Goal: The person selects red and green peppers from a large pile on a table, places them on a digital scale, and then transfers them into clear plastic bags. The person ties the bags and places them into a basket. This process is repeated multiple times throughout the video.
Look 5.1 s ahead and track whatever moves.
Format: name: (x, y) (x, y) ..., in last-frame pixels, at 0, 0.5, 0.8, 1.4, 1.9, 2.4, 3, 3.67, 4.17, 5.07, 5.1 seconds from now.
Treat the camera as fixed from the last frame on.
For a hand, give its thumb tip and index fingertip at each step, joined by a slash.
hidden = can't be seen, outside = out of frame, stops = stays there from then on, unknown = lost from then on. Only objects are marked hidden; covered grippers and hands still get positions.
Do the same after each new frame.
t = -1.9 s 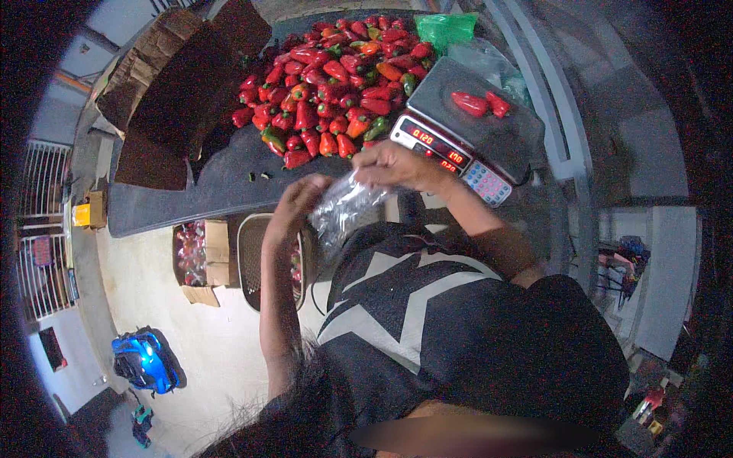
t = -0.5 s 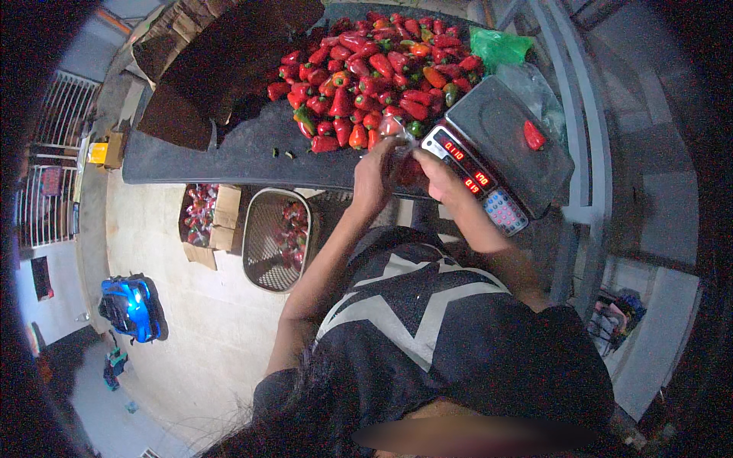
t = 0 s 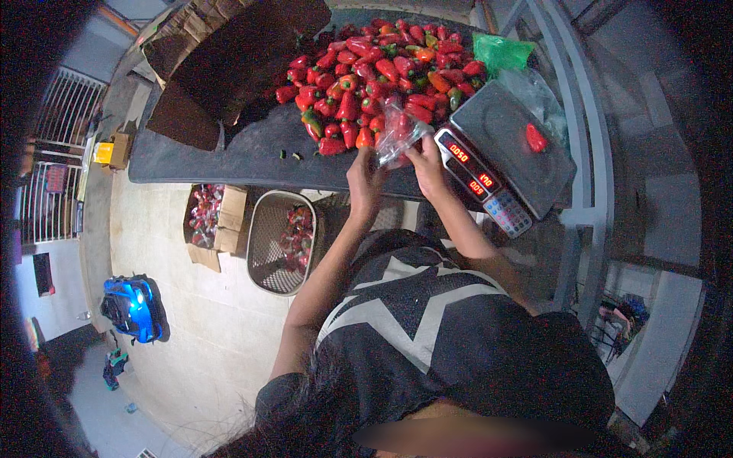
clear plastic bag: (397, 137) (395, 169) (395, 169) (412, 169) (413, 169) (401, 167) (399, 156) (362, 166) (371, 138) (411, 163) (411, 163)
long red pepper: (396, 124) (396, 172) (393, 173) (413, 171) (412, 173) (402, 171) (389, 168) (393, 170) (396, 172) (389, 204) (390, 205)
short red pepper: (535, 139) (535, 139) (535, 139) (535, 139) (511, 127) (471, 141) (410, 166) (393, 175) (377, 183) hidden hidden
left hand: (381, 169)/(379, 156) (382, 150)/(378, 140) (396, 147)/(390, 141) (397, 153)/(392, 150) (396, 152)/(391, 145) (395, 149)/(390, 146) (386, 128)/(388, 128) (400, 165)/(393, 145) (371, 133)/(380, 145) (410, 178)/(418, 179) (412, 179)/(418, 187)
right hand: (405, 143)/(407, 127) (396, 162)/(386, 157) (389, 174)/(385, 167) (470, 142)/(468, 135) (500, 135)/(507, 117) (403, 168)/(402, 154) (417, 148)/(412, 125) (344, 146)/(343, 133) (383, 105)/(378, 69) (402, 156)/(394, 147) (407, 153)/(401, 145)

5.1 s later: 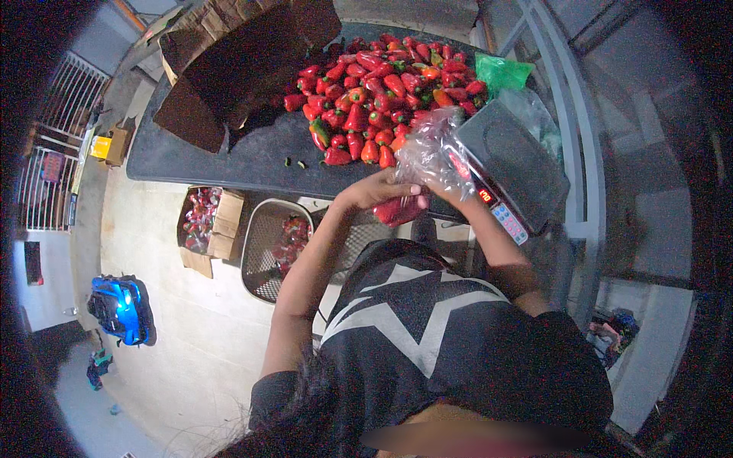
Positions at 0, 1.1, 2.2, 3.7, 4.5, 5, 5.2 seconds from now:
clear plastic bag: (418, 172) (378, 180) (407, 179) (429, 183) (436, 182) (449, 155) (442, 150)
long red pepper: (397, 211) (373, 185) (407, 190) (429, 194) (436, 191) hidden hidden
short red pepper: hidden hidden hidden (447, 199) (458, 177) (463, 166) (458, 155)
left hand: (419, 187)/(423, 195) (369, 165)/(372, 159) (394, 166)/(391, 159) (412, 155)/(412, 148) (420, 169)/(417, 160) (440, 131)/(435, 129) (422, 143)/(419, 138)
right hand: (415, 163)/(408, 155) (403, 188)/(412, 187) (420, 134)/(420, 132) (440, 144)/(443, 144) (438, 155)/(441, 154) (431, 158)/(413, 152) (431, 160)/(418, 162)

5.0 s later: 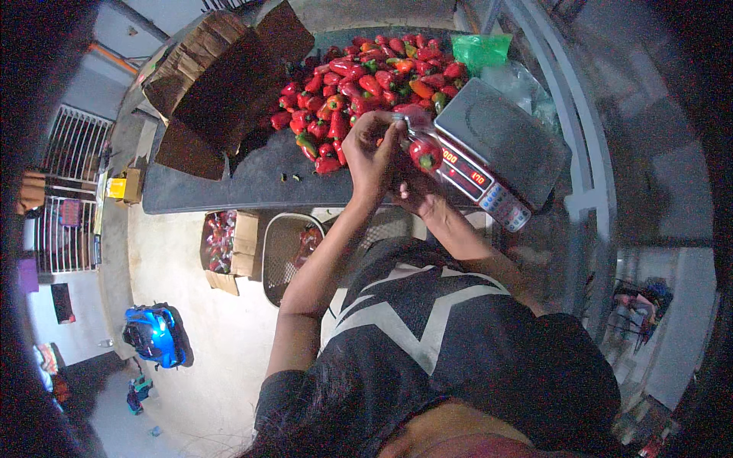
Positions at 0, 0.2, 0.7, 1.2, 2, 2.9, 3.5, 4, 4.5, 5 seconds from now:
clear plastic bag: (420, 147) (417, 143) (414, 157) (421, 163) (409, 165) (398, 178) stops
short red pepper: (426, 155) (424, 145) (425, 157) (426, 171) (415, 162) hidden hidden hidden hidden hidden
left hand: (399, 125)/(395, 125) (393, 140)/(389, 136) (403, 159)/(399, 153) (412, 164)/(409, 146) (396, 168)/(389, 168) (391, 178)/(388, 177) (394, 187)/(393, 171) (388, 173)/(384, 169) stops
right hand: (407, 153)/(390, 151) (409, 155)/(397, 160) (421, 148)/(426, 150) (420, 137)/(413, 130) (401, 174)/(402, 179) (394, 173)/(397, 174) (396, 173)/(396, 168) (391, 170)/(393, 167) (395, 170)/(396, 162) (395, 170)/(397, 161)

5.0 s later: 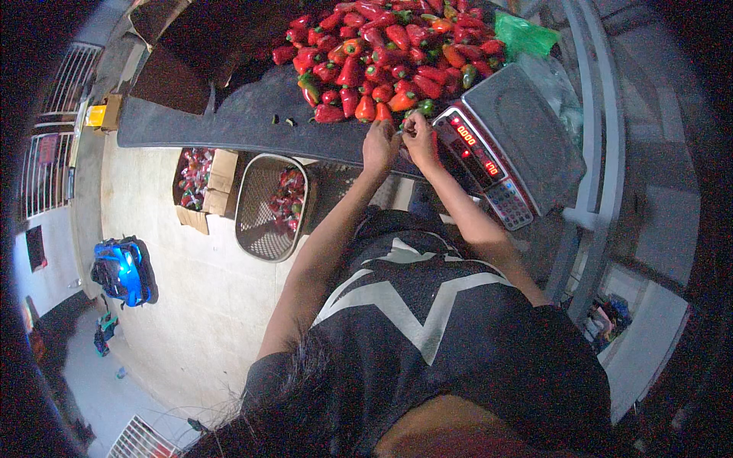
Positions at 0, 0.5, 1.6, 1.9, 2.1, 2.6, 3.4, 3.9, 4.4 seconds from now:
clear plastic bag: (402, 141) (406, 152) (406, 153) (405, 144) (407, 147) (406, 146) (407, 139) (419, 140) (411, 138)
left hand: (397, 136)/(389, 130) (394, 137)/(390, 130) (399, 139)/(394, 132) (397, 137)/(395, 132) (399, 137)/(396, 132) (406, 145)/(402, 131) (402, 133)/(399, 126) (414, 128)/(410, 120) (405, 138)/(406, 126)
right hand: (402, 134)/(407, 126) (403, 135)/(408, 125) (404, 135)/(404, 128) (407, 135)/(408, 130) (408, 138)/(413, 132) (410, 133)/(413, 134) (404, 120)/(411, 124) (415, 115)/(420, 120) (409, 122)/(414, 126)

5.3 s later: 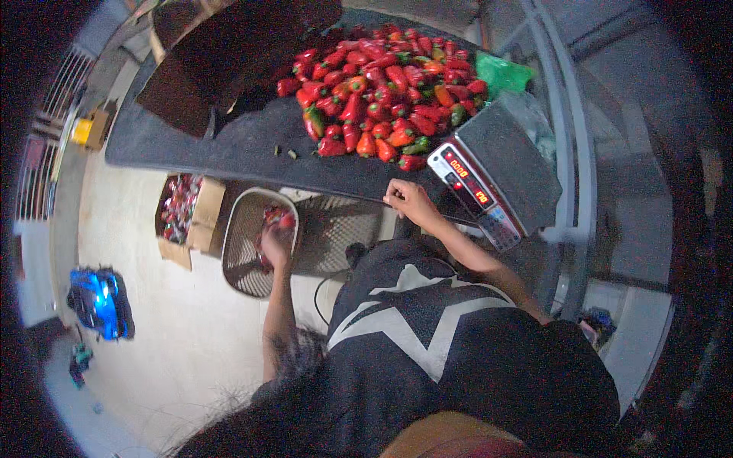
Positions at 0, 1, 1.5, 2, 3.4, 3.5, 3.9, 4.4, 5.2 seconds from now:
orange and green pepper: (432, 68) (432, 68) (468, 94) (504, 125) (520, 162) stops
green pepper: (417, 145) (417, 145) (417, 145) (417, 145) (504, 149) stops
clear plastic bag: hidden hidden hidden hidden hidden hidden hidden (504, 119) (497, 105)
left hand: (284, 231)/(278, 226) (294, 296)/(296, 299) (343, 337)/(345, 339) (338, 216)/(335, 213) (503, 155)/(489, 141) (501, 156)/(486, 144) (480, 143)/(469, 137) (414, 142)/(407, 140) (497, 125)/(487, 78)
right hand: (385, 198)/(392, 200) (442, 80)/(443, 77) (410, 62)/(416, 60) (500, 115)/(495, 108) (519, 162)/(523, 152) (522, 160)/(523, 153) (517, 122)/(520, 110) (514, 112)/(514, 111) (513, 89)/(503, 96)

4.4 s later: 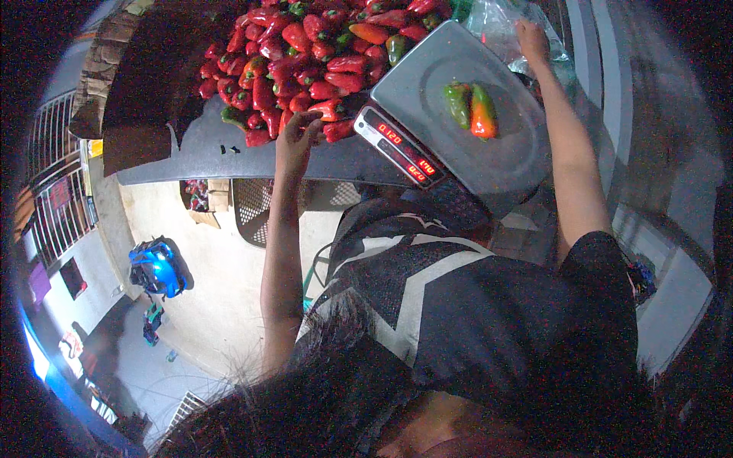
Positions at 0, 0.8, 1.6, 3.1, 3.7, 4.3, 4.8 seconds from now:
clear plastic bag: (504, 32) (340, 84) (297, 194) (305, 178) (297, 178) (294, 182) (288, 189)
left hand: (319, 119)/(319, 114) (348, 117)/(287, 62) (268, 186)/(289, 190) (261, 194)/(261, 184) (257, 196)/(263, 185) (225, 216)/(250, 192) (236, 205)/(242, 198)
right hand: (517, 23)/(519, 21) (356, 45)/(360, 54) (313, 138)/(314, 138) (370, 114)/(369, 107) (359, 107)/(362, 107) (368, 98)/(369, 101) (348, 115)/(350, 120)

